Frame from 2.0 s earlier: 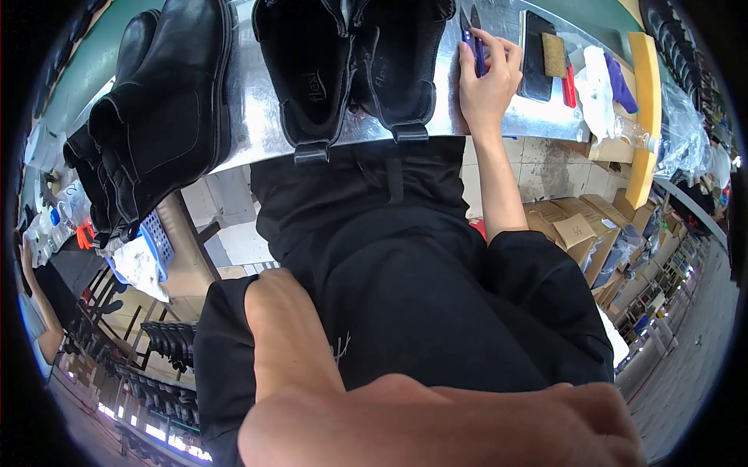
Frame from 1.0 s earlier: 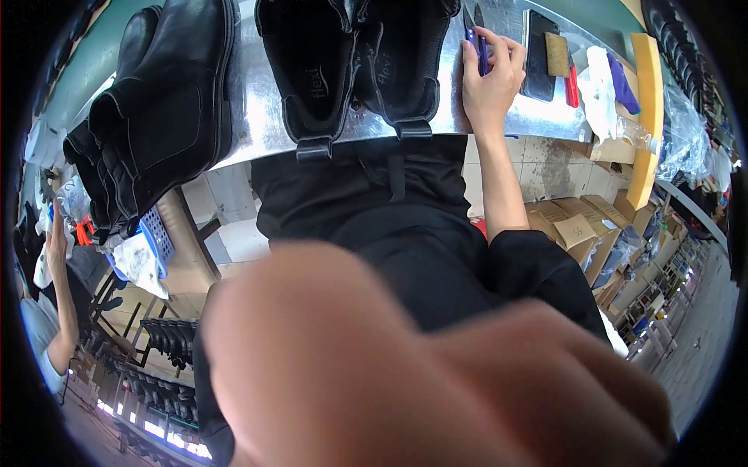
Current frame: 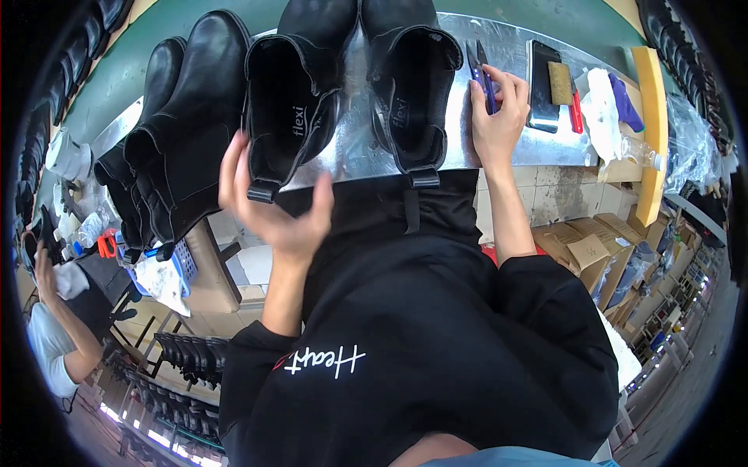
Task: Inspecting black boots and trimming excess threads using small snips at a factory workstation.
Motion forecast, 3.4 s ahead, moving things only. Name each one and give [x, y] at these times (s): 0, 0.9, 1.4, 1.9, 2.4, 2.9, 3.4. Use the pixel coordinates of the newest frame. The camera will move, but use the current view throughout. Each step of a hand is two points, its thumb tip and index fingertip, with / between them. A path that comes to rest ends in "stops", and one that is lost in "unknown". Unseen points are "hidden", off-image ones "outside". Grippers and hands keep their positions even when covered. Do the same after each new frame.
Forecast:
black leather ankle boot: [409, 82] [415, 69] [423, 93] [428, 88] [426, 87] [469, 114] [465, 122]
small purple thread snips: [483, 75] [513, 83] [476, 93] [464, 84] [475, 77] [516, 118] [495, 92]
left hand: [329, 178]/[258, 157] [395, 140]/[385, 134] [411, 178]/[397, 178] [411, 172]/[391, 177] [404, 165]/[388, 175] [420, 152]/[418, 140] [424, 153]/[406, 156]
right hand: [474, 86]/[485, 71] [502, 88]/[516, 72] [444, 110]/[439, 68] [443, 91]/[437, 78] [460, 103]/[459, 86] [495, 144]/[497, 125] [482, 116]/[472, 107]

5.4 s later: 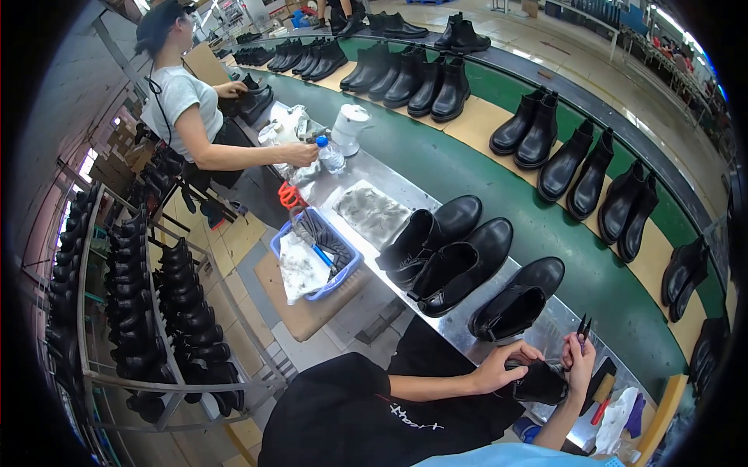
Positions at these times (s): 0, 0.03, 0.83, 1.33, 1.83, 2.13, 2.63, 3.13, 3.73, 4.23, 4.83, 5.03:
small purple thread snips: [582, 333] [584, 335] [574, 347] [557, 361] [546, 372] stops
right hand: [573, 336]/[568, 339] [575, 339]/[569, 342] [573, 351]/[573, 335] [553, 371]/[561, 347] [556, 383]/[561, 361] stops

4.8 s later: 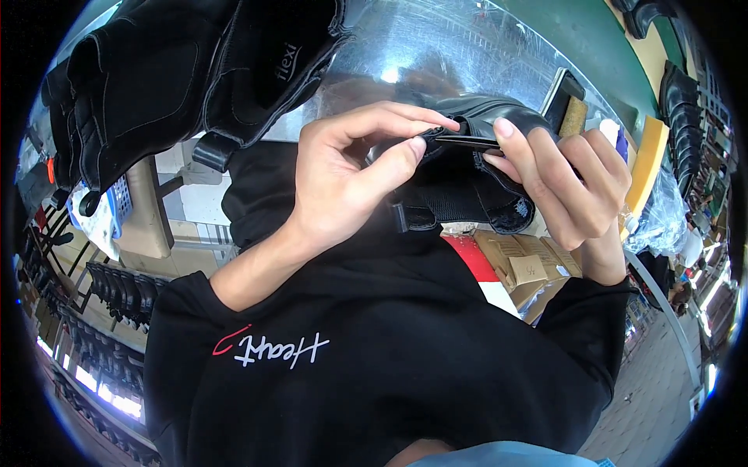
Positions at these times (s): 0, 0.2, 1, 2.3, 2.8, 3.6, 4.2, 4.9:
black leather ankle boot: [463, 172] [464, 170] [459, 168] [461, 170] [461, 171] [462, 172] [473, 166] [456, 129]
small purple thread snips: [470, 142] [468, 139] [468, 136] [469, 135] [471, 138] [475, 138] [617, 164] [554, 98]
left hand: [417, 144]/[441, 141] [417, 142]/[441, 140] [411, 135]/[437, 131] [416, 139]/[439, 134] [417, 140]/[440, 138] [422, 144]/[446, 140] [386, 142]/[378, 169] [394, 186]/[411, 131]
right hand: [507, 157]/[500, 123] [507, 153]/[501, 120] [500, 149]/[500, 117] [499, 146]/[499, 115] [503, 147]/[499, 117] [504, 149]/[505, 113] [616, 166]/[623, 142] [545, 83]/[528, 92]

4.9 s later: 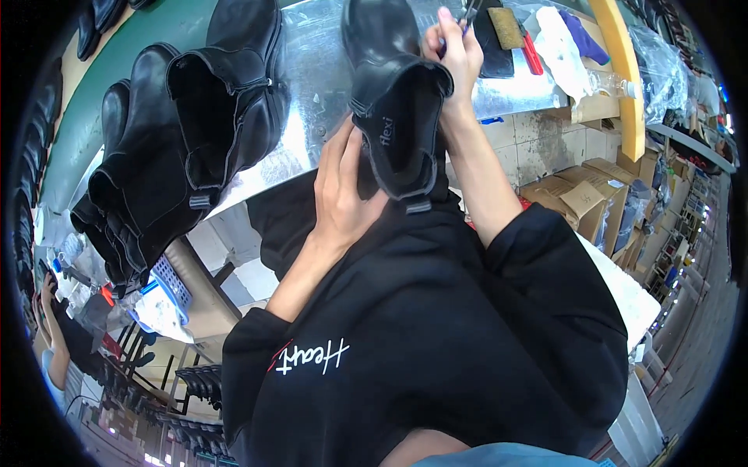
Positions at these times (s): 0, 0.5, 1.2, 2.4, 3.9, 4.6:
black leather ankle boot: [395, 99] [371, 84] stops
black leather ankle boot: [231, 99] [231, 99] [231, 99] [296, 124] [287, 137] [241, 158]
small purple thread snips: [462, 21] [435, 22] [443, 6] [447, 2] [438, 13] outside
left hand: [386, 175]/[361, 122] [379, 151]/[343, 105] [329, 186]/[297, 176] [324, 184]/[251, 150] [280, 85]/[294, 73] [197, 177]/[201, 144]
right hand: [444, 15]/[439, 32] outside/[427, 18] [437, 0]/[425, 12] outside/[426, 10] outside/[423, 13] outside/[429, 8]

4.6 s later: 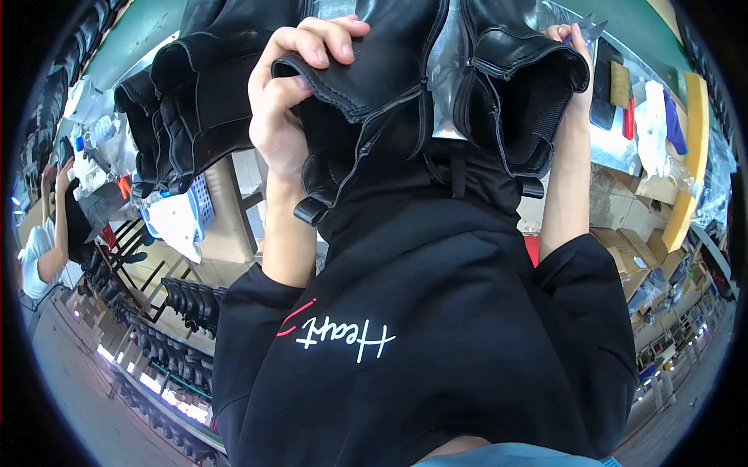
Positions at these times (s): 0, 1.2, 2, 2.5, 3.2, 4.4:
black leather ankle boot: [362, 93] [394, 110] [382, 112] [420, 95] [422, 102] [413, 62]
left hand: [299, 93]/[321, 59] [433, 68]/[441, 47] [401, 57]/[402, 38] [344, 68]/[366, 61] [383, 137]/[369, 90] [433, 137]/[382, 69]

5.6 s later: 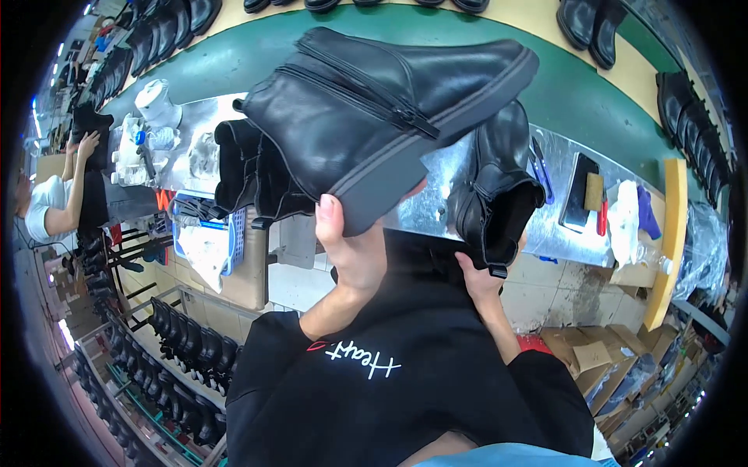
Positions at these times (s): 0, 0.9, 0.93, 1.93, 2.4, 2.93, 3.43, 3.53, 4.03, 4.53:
black leather ankle boot: [500, 187] [631, 164] [634, 166] [619, 132] [613, 147] [575, 182] [569, 164] [568, 162] [579, 167] [574, 200]
black leather ankle boot: [374, 117] [411, 77] [413, 76] [410, 59] [390, 93] [475, 146] [465, 174] [460, 176] [479, 182] [475, 174]
left hand: [304, 200]/[359, 153] [283, 222]/[354, 123] [291, 224]/[358, 123] [283, 182]/[367, 99] [379, 224]/[382, 130] [474, 219]/[464, 175] [437, 230]/[448, 241] [433, 230]/[444, 246] [455, 241]/[455, 215] [464, 239]/[434, 184]
right hand: [459, 250]/[517, 220] [634, 280]/[598, 185] [624, 284]/[589, 191] [641, 260]/[621, 178] [632, 254]/[611, 181] [556, 210]/[550, 177] [531, 225]/[530, 202] [532, 227]/[529, 202] [528, 220]/[527, 194] [533, 207]/[542, 184]

